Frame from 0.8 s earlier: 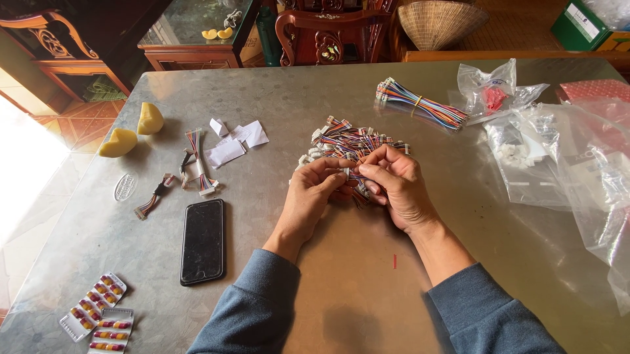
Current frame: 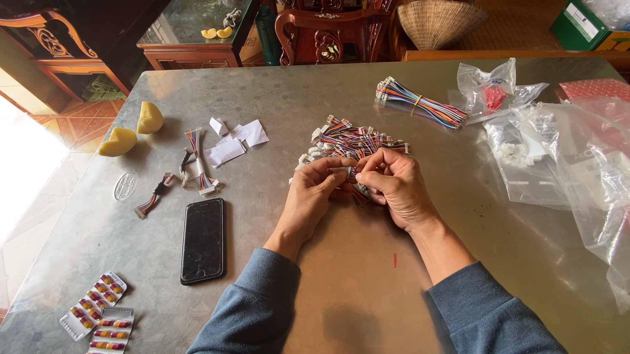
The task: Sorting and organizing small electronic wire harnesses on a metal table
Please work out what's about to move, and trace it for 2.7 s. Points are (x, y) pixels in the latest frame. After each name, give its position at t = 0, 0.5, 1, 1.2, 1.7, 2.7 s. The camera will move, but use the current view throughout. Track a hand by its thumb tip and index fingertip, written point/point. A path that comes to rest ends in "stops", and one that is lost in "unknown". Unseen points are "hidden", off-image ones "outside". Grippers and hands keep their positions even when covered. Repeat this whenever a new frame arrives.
short multicolored wire harness with white connectors: (361, 177) (358, 178) (435, 158) (447, 170) (457, 174) (457, 174)
left hand: (345, 173)/(354, 161) (344, 172)/(353, 160) (316, 161)/(316, 144) (310, 177)/(305, 145) (306, 172)/(306, 152) (327, 163)/(334, 159)
right hand: (357, 179)/(365, 176) (357, 180)/(364, 176) (423, 156)/(431, 154) (439, 163)/(448, 161) (374, 176)/(370, 165) (359, 172)/(367, 147)

